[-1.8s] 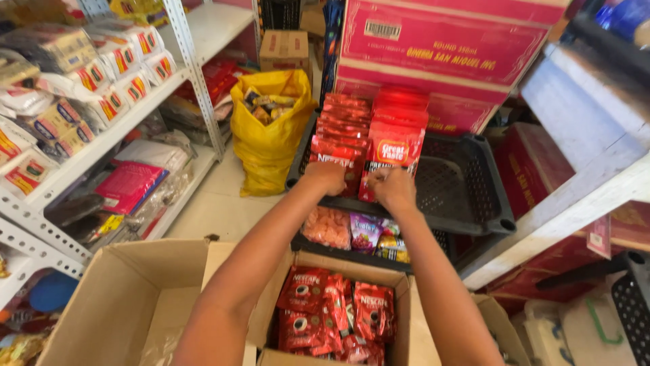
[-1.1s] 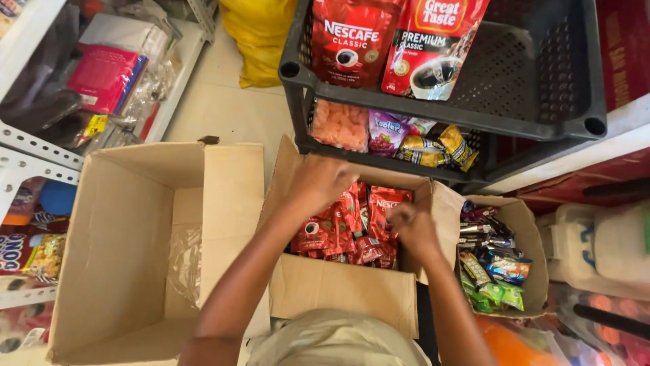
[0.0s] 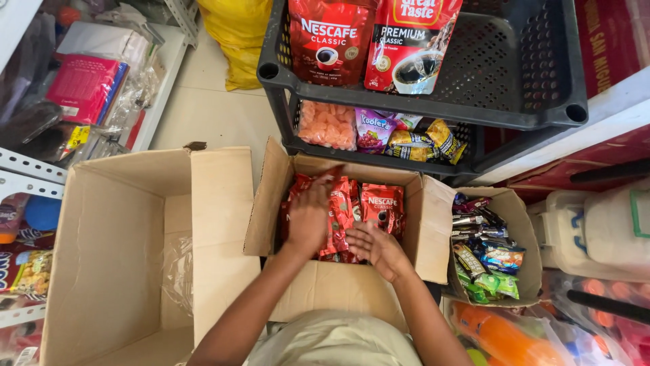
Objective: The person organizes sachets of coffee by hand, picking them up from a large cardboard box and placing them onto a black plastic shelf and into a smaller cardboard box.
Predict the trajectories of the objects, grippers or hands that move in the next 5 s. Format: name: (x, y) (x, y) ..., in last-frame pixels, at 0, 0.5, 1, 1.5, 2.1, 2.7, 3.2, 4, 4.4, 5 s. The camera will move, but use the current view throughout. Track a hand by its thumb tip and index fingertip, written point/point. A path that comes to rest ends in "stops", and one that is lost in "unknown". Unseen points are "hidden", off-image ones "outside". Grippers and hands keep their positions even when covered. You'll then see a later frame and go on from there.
red Nescafe Classic sachet: (323, 183) (370, 225) (352, 231) (337, 236) (344, 203) (354, 175) (365, 40) (326, 45) (328, 50) (330, 51)
left hand: (323, 203)/(319, 188) (350, 243)/(341, 218) (344, 249)/(338, 236) (333, 237)/(329, 233) (322, 199)/(323, 199) (326, 174)/(320, 179) (319, 39)/(306, 35) (291, 44)/(284, 37) (293, 52)/(286, 43) (294, 55)/(282, 41)
right hand: (371, 223)/(354, 225) (372, 231)/(366, 223) (353, 251)/(354, 237) (347, 237)/(348, 231) (370, 198)/(369, 205) (383, 178)/(380, 174) (410, 55)/(412, 56) (358, 53)/(364, 56) (359, 61)/(365, 63) (357, 71)/(372, 67)

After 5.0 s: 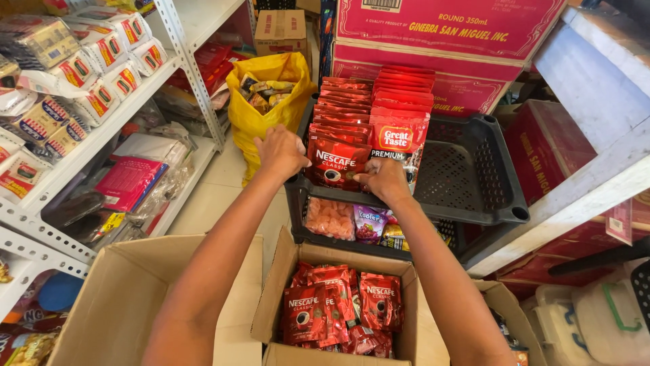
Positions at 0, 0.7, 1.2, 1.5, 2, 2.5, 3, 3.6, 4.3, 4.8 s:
red Nescafe Classic sachet: (304, 314) (304, 314) (303, 312) (303, 313) (326, 307) (342, 309) (342, 322) (345, 336) (346, 309) (346, 337)
left hand: (308, 167)/(301, 159) (329, 243)/(326, 239) (311, 328)/(312, 329) (314, 336)/(313, 334) (314, 321)/(299, 306) (342, 332)/(337, 316) (343, 335)/(341, 323) (338, 324)/(337, 317) (347, 332)/(343, 315) (345, 333)/(344, 314)
right hand: (355, 179)/(366, 176) (387, 252)/(388, 245) (333, 324)/(335, 320) (319, 322)/(326, 330) (347, 316)/(345, 320) (352, 325)/(352, 317) (352, 338)/(350, 325) (353, 342)/(352, 335) (355, 337)/(355, 326) (358, 325)/(358, 318)

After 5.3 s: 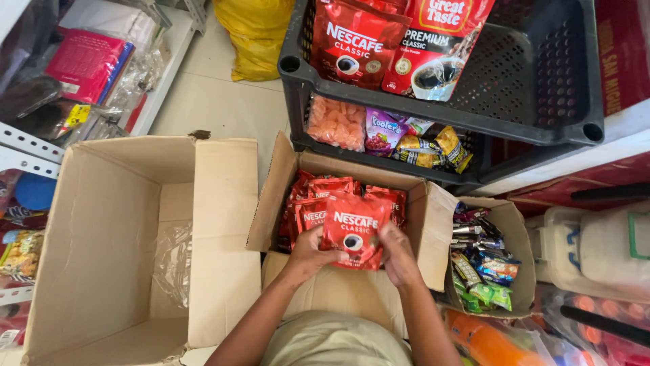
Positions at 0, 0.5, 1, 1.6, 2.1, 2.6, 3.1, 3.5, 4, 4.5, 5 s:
red Nescafe Classic sachet: (353, 233) (351, 227) (345, 223) (344, 229) (350, 236) (353, 250) (347, 237) (354, 213) (357, 199) (367, 174) (389, 41)
left hand: (346, 256)/(344, 232) (338, 235)/(340, 229) (337, 233)/(336, 220) (339, 241)/(339, 227) (342, 242)/(341, 230) (350, 246)/(349, 232) (341, 250)/(340, 226) (339, 243)/(338, 207) (350, 231)/(352, 208) (347, 203)/(348, 179) (355, 62)/(361, 36)
right hand: (386, 225)/(376, 217) (355, 250)/(356, 234) (365, 237)/(358, 236) (358, 249)/(356, 235) (358, 242)/(359, 230) (367, 228)/(368, 223) (352, 251)/(354, 225) (363, 238)/(363, 219) (359, 229)/(367, 199) (369, 205)/(373, 187) (404, 74)/(406, 57)

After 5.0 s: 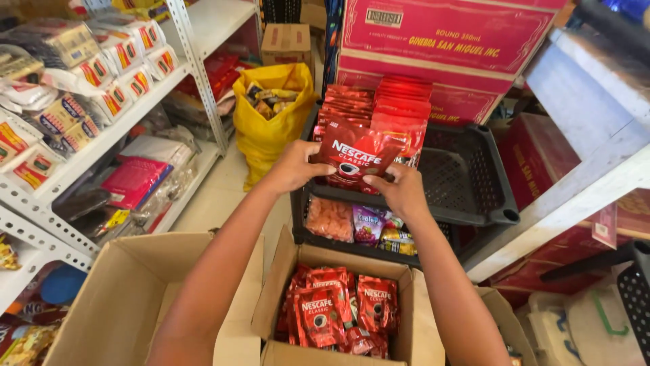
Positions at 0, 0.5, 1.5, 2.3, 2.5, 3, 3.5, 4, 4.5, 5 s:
red Nescafe Classic sachet: (354, 160) (341, 164) (337, 171) (336, 171) (341, 171) (337, 165) (338, 161) stops
left hand: (334, 172)/(337, 157) (319, 165)/(311, 157) (311, 174)/(304, 165) (317, 163)/(308, 158) (350, 173)/(325, 182) (367, 180)/(337, 193) (369, 181)/(339, 188) (368, 180)/(338, 195) (361, 181)/(339, 188) (353, 178)/(340, 180)
right hand: (366, 178)/(367, 168) (355, 182)/(367, 181) (360, 191)/(365, 186) (361, 190)/(365, 188) (361, 191)/(366, 189) (363, 183)/(366, 180) (367, 180)/(365, 176) (368, 179)/(364, 175) (362, 181)/(365, 178) (361, 193)/(365, 188)

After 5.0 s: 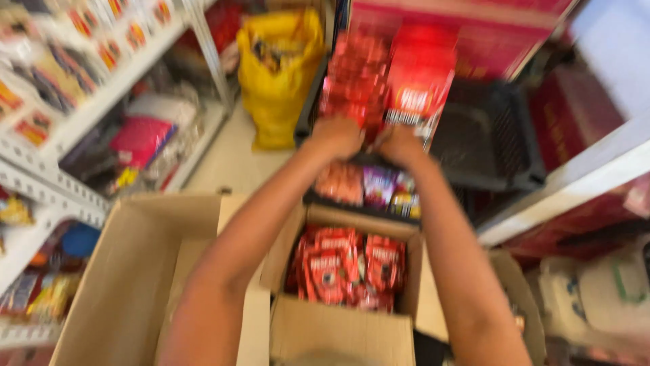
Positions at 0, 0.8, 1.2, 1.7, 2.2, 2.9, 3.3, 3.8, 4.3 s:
red Nescafe Classic sachet: (350, 117) (334, 132) stops
red Nescafe Classic sachet: (327, 274) (325, 274) (332, 280) (363, 274) (352, 274) (352, 275) (350, 275) (355, 269) (359, 278)
left hand: (364, 136)/(350, 139) (332, 270)/(326, 275) (328, 286)/(320, 283) (337, 272)/(343, 280) (348, 294)/(347, 287) (347, 303)/(342, 286) (346, 302)/(342, 288) (349, 300)/(347, 287) (355, 309)/(355, 301)
right hand: (371, 152)/(376, 148) (339, 279)/(354, 271) (337, 287)/(346, 286) (375, 275)/(372, 276) (359, 291)/(358, 289) (356, 306)/(355, 299) (355, 305)/(354, 298) (359, 299)/(357, 296) (364, 308)/(363, 300)

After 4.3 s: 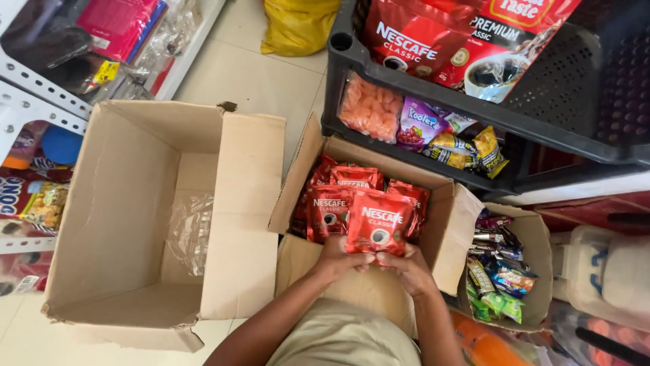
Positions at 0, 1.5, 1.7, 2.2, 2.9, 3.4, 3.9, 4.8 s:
red Nescafe Classic sachet: (380, 226) (364, 237) (364, 231) (382, 178) (402, 152) (432, 107) (430, 23) (405, 34)
left hand: (370, 255)/(370, 246) (351, 233)/(351, 229) (352, 225)/(351, 223) (381, 186)/(378, 169) (376, 169)/(377, 152) (387, 114)/(383, 112) (388, 11)/(378, 1) (368, 26)/(365, 11)
right hand: (380, 255)/(378, 245) (384, 243)/(384, 246) (386, 234)/(386, 237) (387, 203)/(388, 190) (412, 193)/(412, 180) (460, 134)/(462, 139) (462, 49)/(466, 56) (427, 70)/(440, 69)

